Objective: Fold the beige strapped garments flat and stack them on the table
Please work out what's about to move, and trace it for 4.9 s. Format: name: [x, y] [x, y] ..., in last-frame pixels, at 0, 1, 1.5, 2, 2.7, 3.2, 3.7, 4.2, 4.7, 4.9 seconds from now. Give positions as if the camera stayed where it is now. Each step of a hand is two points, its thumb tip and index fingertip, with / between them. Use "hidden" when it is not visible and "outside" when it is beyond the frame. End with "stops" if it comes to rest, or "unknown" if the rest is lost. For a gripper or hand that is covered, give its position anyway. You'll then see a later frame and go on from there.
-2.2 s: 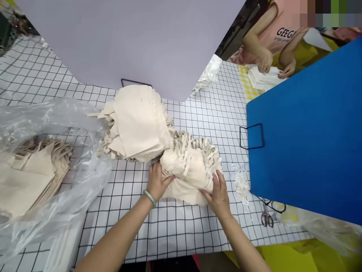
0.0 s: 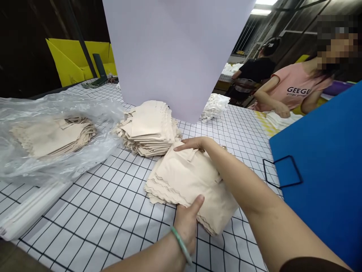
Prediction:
pile of beige strapped garments: [189, 185] [222, 182] [222, 195] stops
beige strapped garment: hidden hidden [204, 155] [205, 153] outside [144, 228] [149, 221] stops
beige strapped garment: hidden hidden hidden hidden hidden hidden hidden [207, 159] [215, 161] [220, 163]

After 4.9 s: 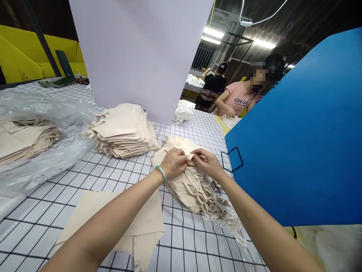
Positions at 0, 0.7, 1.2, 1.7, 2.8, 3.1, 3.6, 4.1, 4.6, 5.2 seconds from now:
beige strapped garment: [124, 223] [124, 223] [124, 223] [124, 223] hidden hidden [111, 220] outside [112, 219] hidden
beige strapped garment: [187, 156] [189, 150] [208, 149] outside [117, 228] [118, 227] [80, 255] outside [102, 228] [106, 218]
left hand: [185, 163]/[188, 163] [189, 146]/[188, 146] [146, 158]/[149, 150] outside [84, 209]/[78, 212] [92, 207]/[85, 200] [20, 251]/[17, 230] outside [77, 207]/[75, 203] [107, 194]/[106, 175]
right hand: [194, 156]/[192, 156] [193, 143]/[194, 144] unknown

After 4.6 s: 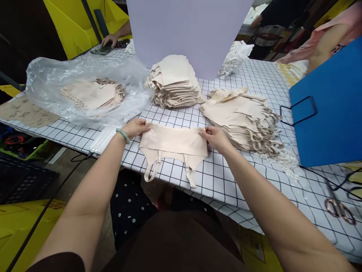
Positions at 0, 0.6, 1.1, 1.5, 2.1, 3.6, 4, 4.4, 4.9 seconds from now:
beige strapped garment: hidden hidden [226, 104] [249, 83] [217, 151] [176, 143] [176, 144] [175, 140] [175, 140]
left hand: [154, 130]/[151, 129] [168, 128]/[164, 117] [210, 110]/[205, 109] [235, 97]/[236, 83] [142, 134]/[133, 133] [155, 169]/[156, 165] [150, 176]/[150, 174] [165, 149]/[167, 146] [200, 133]/[198, 124]
right hand: [199, 132]/[199, 133] [190, 134]/[190, 124] [241, 82]/[241, 83] [270, 56]/[270, 59] [277, 128]/[272, 125] [154, 141]/[149, 133] [154, 142]/[148, 132] [200, 169]/[204, 170] [214, 164]/[214, 162]

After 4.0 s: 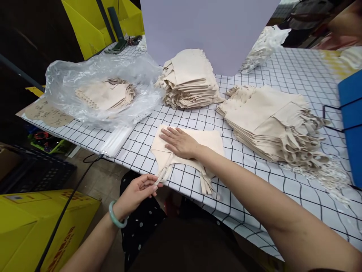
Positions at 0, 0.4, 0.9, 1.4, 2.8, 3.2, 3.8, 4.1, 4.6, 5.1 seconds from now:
beige strapped garment: hidden hidden hidden [256, 102] hidden [270, 185] [185, 151] [186, 147] [186, 144] [190, 143]
left hand: [159, 186]/[159, 181] [176, 157]/[178, 153] [217, 139]/[214, 128] [235, 114]/[227, 114] [243, 89]/[247, 82] [146, 137]/[145, 136] [160, 136]/[155, 140] [161, 134]/[158, 132] [160, 131]/[159, 126] [172, 135]/[168, 123]
right hand: [164, 146]/[158, 136] [216, 182]/[220, 183] [233, 178]/[234, 177] [276, 82]/[275, 86] unknown

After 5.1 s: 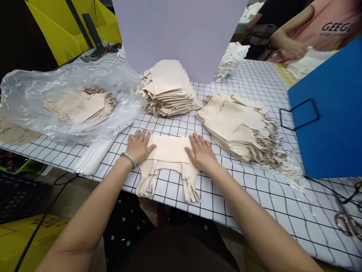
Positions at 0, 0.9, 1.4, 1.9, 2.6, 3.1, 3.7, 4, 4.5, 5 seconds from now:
beige strapped garment: hidden [236, 105] [332, 70] [196, 175] [169, 155] [168, 153] [167, 156] [167, 155] [168, 151] [168, 151]
left hand: [155, 144]/[151, 132] [222, 115]/[219, 100] [220, 102]/[219, 95] [117, 139]/[122, 130] [142, 139]/[142, 140] [141, 158]/[134, 157] [136, 194]/[135, 185] [126, 191]/[131, 197] [162, 149]/[162, 137] [201, 122]/[197, 119]
right hand: [186, 148]/[190, 137] [245, 87]/[245, 93] unknown

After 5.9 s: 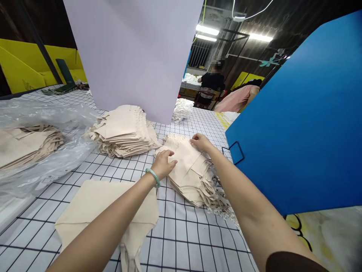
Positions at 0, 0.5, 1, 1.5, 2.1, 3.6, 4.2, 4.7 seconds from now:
beige strapped garment: [182, 155] [189, 144] [180, 169] [84, 268] [113, 212] [101, 222] [110, 215] [112, 216]
left hand: [176, 161]/[175, 156] [187, 154]/[186, 136] [119, 172]/[116, 166] [33, 231]/[37, 220] [83, 191]/[85, 188] outside [144, 214]/[144, 192] [144, 213]/[144, 191]
right hand: [190, 141]/[192, 140] [194, 133]/[194, 130] [226, 167]/[224, 156] [142, 230]/[154, 201] [146, 194]/[151, 180] [78, 230]/[80, 205] outside outside

